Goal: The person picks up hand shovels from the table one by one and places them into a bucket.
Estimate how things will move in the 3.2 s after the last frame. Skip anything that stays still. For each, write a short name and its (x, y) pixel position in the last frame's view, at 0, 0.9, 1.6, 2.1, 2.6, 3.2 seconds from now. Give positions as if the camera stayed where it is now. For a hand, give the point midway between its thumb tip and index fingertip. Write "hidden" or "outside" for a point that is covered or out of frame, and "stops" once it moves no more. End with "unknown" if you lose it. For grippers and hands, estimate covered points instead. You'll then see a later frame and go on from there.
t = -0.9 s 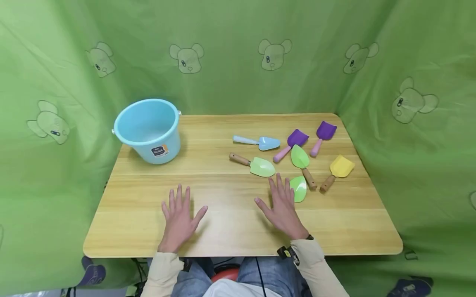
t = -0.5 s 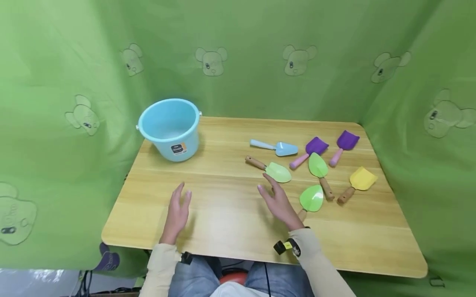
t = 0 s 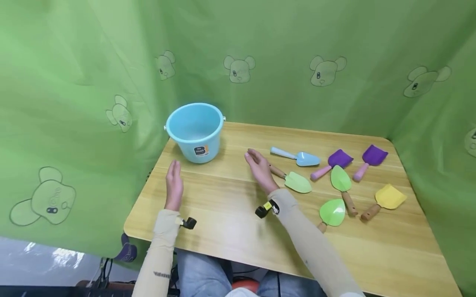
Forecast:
light blue plastic bucket: (196, 133) (197, 134) (200, 134) (213, 141) (220, 152) (225, 158)
left hand: (188, 160) (184, 140) (190, 135) (203, 142) (207, 152) (208, 152)
right hand: (259, 151) (234, 128) (235, 127) (248, 137) (257, 150) (258, 163)

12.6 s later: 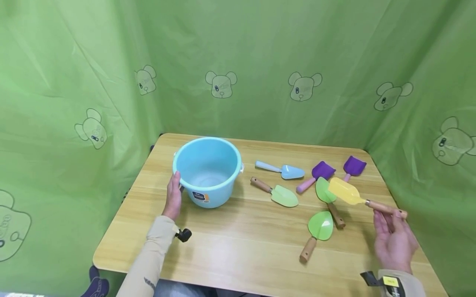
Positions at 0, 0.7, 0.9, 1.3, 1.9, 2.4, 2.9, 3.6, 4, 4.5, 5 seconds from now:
yellow shovel with wooden handle: hidden (356, 196) (355, 194) (350, 192) (344, 190) (338, 187) (331, 186) (326, 182) (322, 178) (315, 174) (307, 170)

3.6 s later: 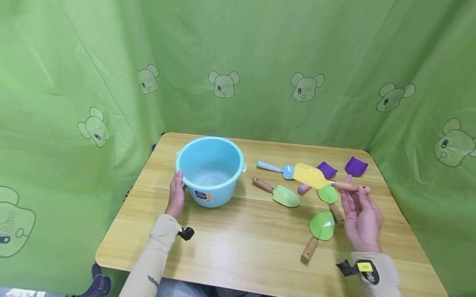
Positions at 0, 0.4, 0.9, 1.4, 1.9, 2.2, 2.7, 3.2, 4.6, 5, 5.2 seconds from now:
yellow shovel with wooden handle: (328, 182) (324, 179) (317, 174) (309, 170) (299, 165) (292, 163) (274, 158) (256, 158) (230, 170) (227, 178) (225, 180)
right hand: (368, 187) (364, 183) (356, 177) (348, 172) (347, 168) (344, 168) (312, 158) (292, 154) (257, 158) (244, 167) (240, 172)

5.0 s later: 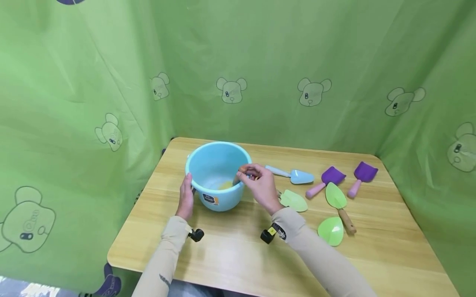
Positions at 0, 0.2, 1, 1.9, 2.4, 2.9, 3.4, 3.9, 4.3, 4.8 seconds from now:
green leaf-shaped shovel with wooden handle: (340, 207) (340, 207) (340, 207) (340, 207) (340, 207) (340, 207) (343, 206) (350, 206) (358, 209) (359, 209)
right hand: (251, 170) (246, 175) (247, 174) (310, 188) (378, 222) (371, 231) (360, 227) (372, 220) (389, 220) (390, 220)

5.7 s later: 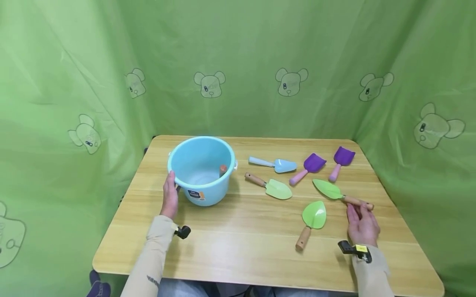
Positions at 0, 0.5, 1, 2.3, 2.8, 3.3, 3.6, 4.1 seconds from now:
green leaf-shaped shovel with wooden handle: (341, 196) (342, 196) hidden (329, 183) (320, 179) (312, 172) (305, 171) (298, 167)

